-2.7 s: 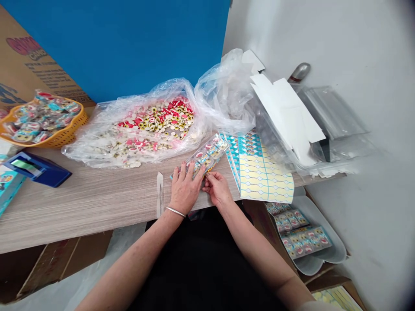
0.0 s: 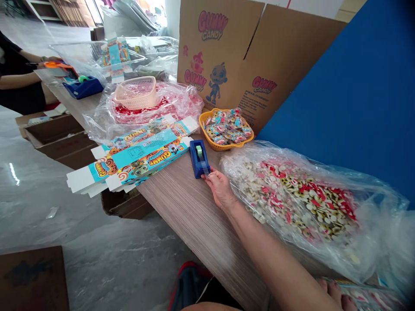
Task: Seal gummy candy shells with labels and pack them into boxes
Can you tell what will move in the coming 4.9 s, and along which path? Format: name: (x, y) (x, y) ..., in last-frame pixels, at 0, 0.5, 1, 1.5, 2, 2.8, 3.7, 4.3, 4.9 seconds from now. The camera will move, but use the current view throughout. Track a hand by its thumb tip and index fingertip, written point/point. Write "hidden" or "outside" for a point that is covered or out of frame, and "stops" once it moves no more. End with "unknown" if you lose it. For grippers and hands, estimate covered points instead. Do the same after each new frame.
long clear pack of gummy candies: hidden hidden (315, 279) outside outside outside outside outside outside
right hand: (208, 174)/(209, 180) (204, 177)/(207, 177) (394, 310)/(380, 304) outside outside outside outside outside outside

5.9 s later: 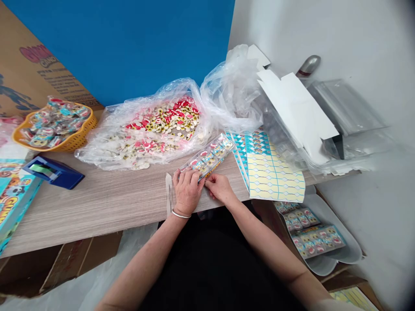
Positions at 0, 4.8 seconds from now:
long clear pack of gummy candies: (207, 158) (294, 187)
right hand: (204, 181)/(207, 186) (274, 180)/(276, 183)

